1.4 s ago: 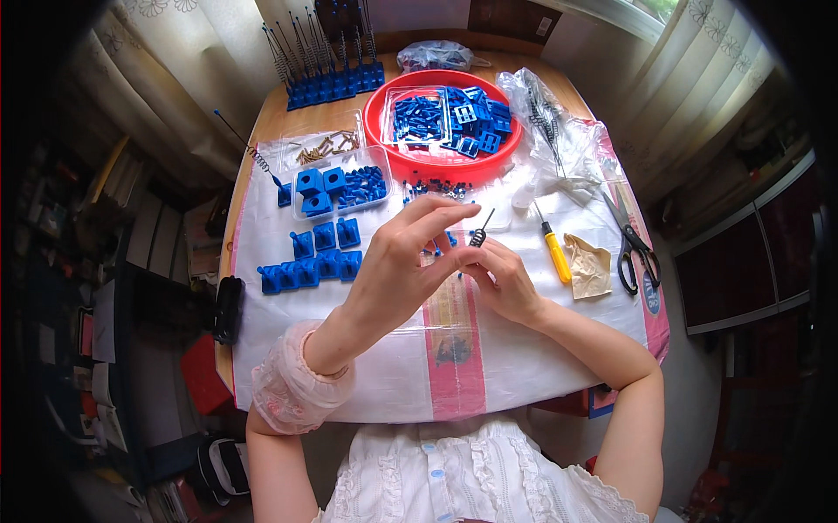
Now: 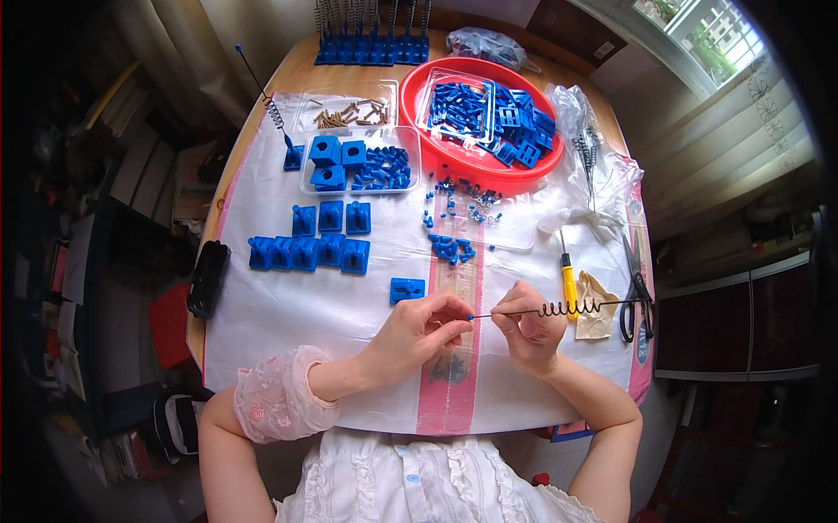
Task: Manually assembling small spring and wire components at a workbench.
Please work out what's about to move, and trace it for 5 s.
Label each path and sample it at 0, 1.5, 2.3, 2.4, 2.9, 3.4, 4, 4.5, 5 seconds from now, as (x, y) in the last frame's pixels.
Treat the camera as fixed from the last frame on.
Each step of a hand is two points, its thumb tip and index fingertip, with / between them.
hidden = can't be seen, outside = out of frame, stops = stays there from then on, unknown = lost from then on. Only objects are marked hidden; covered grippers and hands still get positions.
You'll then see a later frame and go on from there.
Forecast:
black coiled antenna wire: (563, 309) (540, 316) (548, 314) stops
left hand: (467, 328)/(469, 318) (451, 316)/(456, 330) unknown

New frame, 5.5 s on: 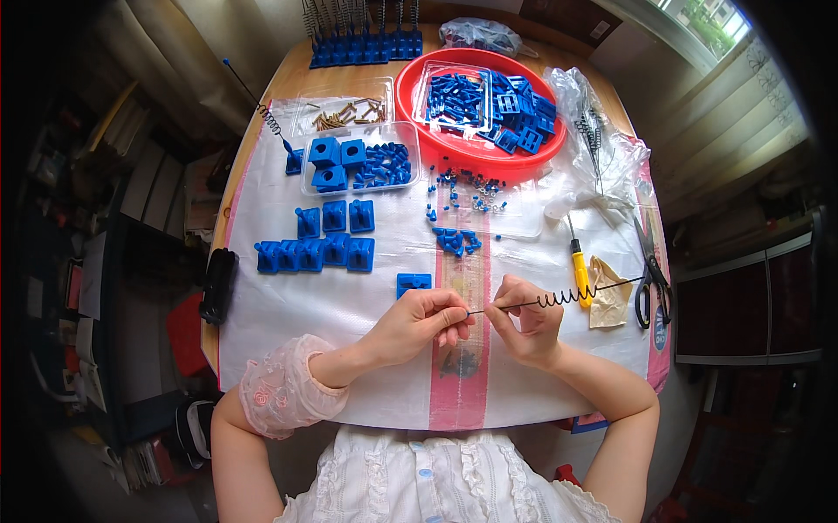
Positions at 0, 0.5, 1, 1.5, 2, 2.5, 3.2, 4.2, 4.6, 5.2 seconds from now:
black coiled antenna wire: (559, 298) (559, 299) (559, 297) (559, 297) (571, 260) (551, 261) (478, 276) (456, 293) stops
blue plastic cone sleeve: hidden hidden hidden hidden hidden hidden (447, 198) (441, 214) (438, 218) (435, 222)
left hand: (463, 308)/(469, 323) (462, 310)/(471, 323) (463, 310)/(469, 324) (463, 310)/(469, 323) (455, 339)/(452, 336) (451, 254)/(464, 247) (442, 196)/(460, 187) (431, 213)/(448, 202) (437, 219)/(445, 205) (432, 216)/(444, 208)
right hand: (485, 308)/(496, 311) (485, 309)/(496, 312) (485, 308)/(496, 311) (484, 309)/(498, 312) (504, 295)/(510, 298) (492, 301)/(501, 308) (473, 333)/(485, 329) (469, 350)/(483, 345) stops

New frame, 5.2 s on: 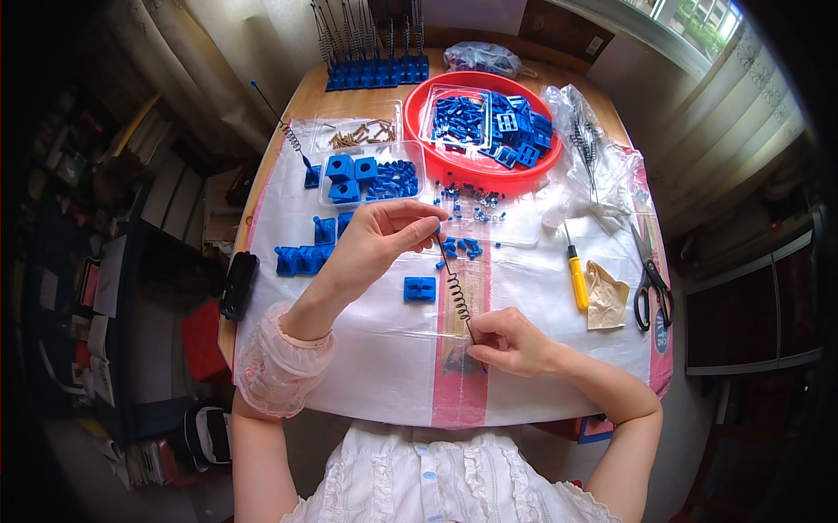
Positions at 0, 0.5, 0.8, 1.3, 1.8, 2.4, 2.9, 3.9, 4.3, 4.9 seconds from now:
black coiled antenna wire: (458, 297) (458, 296) (461, 299) (459, 303) (463, 300) (576, 248) (583, 288) (573, 313) stops
blue plastic cone sleeve: (437, 228) (437, 227) (439, 224) (433, 230) (450, 257) (612, 226) (628, 276) (619, 306) stops
left hand: (434, 221)/(445, 215) (432, 222)/(443, 215) (435, 227)/(443, 218) (430, 234)/(439, 224) (446, 262)/(454, 252) (474, 294)/(481, 282) (481, 312)/(489, 308) (484, 318)/(489, 323) stops
right hand: (473, 351)/(487, 347) (473, 352)/(487, 348) (474, 354)/(490, 350) (475, 358)/(492, 355) (476, 354)/(493, 351) (519, 278)/(520, 281) (504, 303)/(513, 299) (501, 312)/(513, 319) stops

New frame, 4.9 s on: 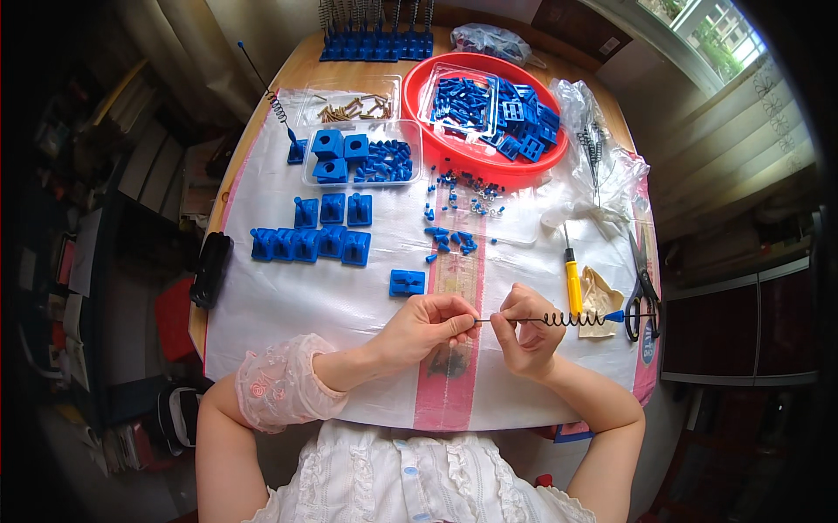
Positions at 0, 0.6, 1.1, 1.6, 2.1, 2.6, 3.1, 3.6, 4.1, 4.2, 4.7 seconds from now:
black coiled antenna wire: (568, 319) (569, 319) (568, 320) (568, 319) (567, 317) (567, 318) (568, 314) (566, 301) stops
blue plastic cone sleeve: (615, 316) (615, 317) (615, 318) (615, 316) (615, 314) (615, 315) (614, 311) (612, 290) stops

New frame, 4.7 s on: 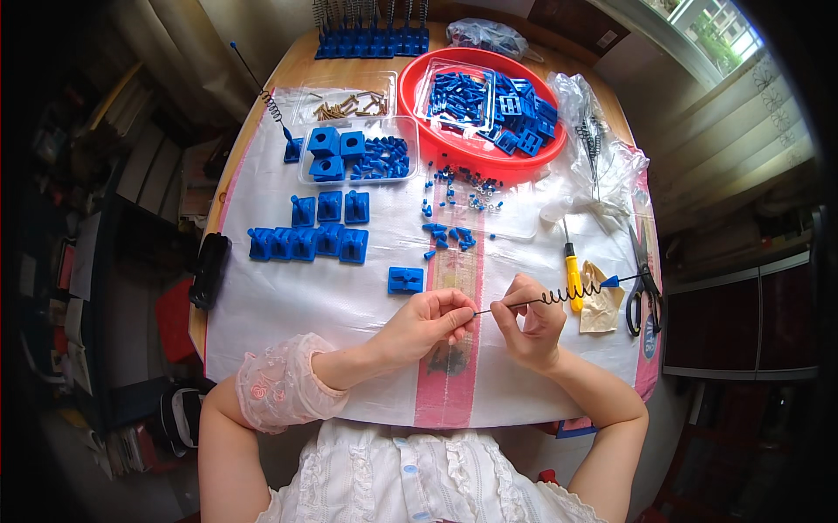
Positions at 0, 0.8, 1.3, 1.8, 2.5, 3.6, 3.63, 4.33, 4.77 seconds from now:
black coiled antenna wire: (564, 294) (569, 285) (526, 239) (512, 286) (496, 290) (506, 272) stops
blue plastic cone sleeve: (610, 282) (614, 271) (521, 198) (485, 270) (466, 279) (479, 256) stops
small white glue bottle: (551, 212) (551, 212) (551, 212) (551, 212) (551, 212) (582, 202) (590, 206) (563, 257) (554, 268)
left hand: (472, 310)/(477, 314) (473, 315)/(478, 316) (483, 331)/(485, 336) (484, 371)/(484, 362) (429, 294)/(430, 281) (405, 286)/(398, 256) (407, 285)/(400, 256) (410, 289)/(403, 264) (407, 287)/(402, 257)
right hand: (491, 302)/(503, 311) (496, 299)/(507, 308) (533, 300)/(546, 301) (558, 311)/(564, 313) (548, 309)/(552, 308) (568, 211)/(575, 199) (576, 211)/(581, 198) (557, 267)/(556, 249) (567, 264)/(551, 259)

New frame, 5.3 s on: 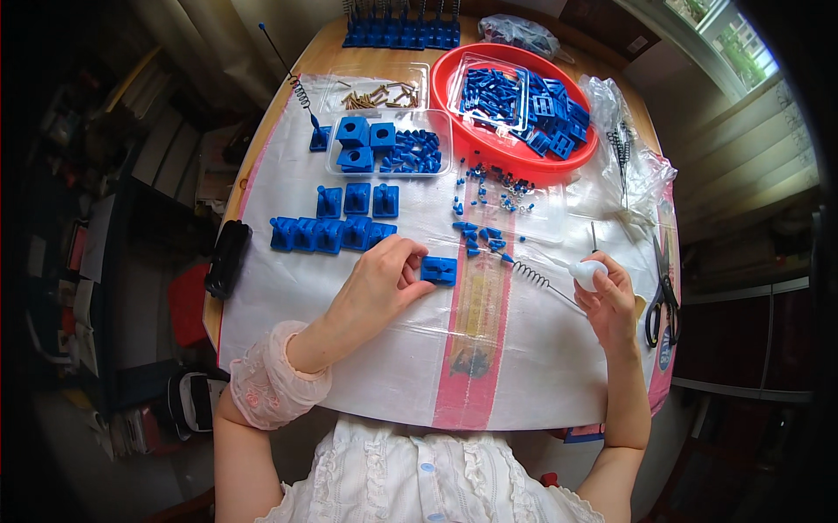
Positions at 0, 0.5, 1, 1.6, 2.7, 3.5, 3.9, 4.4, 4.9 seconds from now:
small white glue bottle: (588, 275) (576, 283) (577, 286) stops
right hand: (595, 272)/(585, 268) (580, 281)/(574, 279) (577, 285)/(578, 282) stops

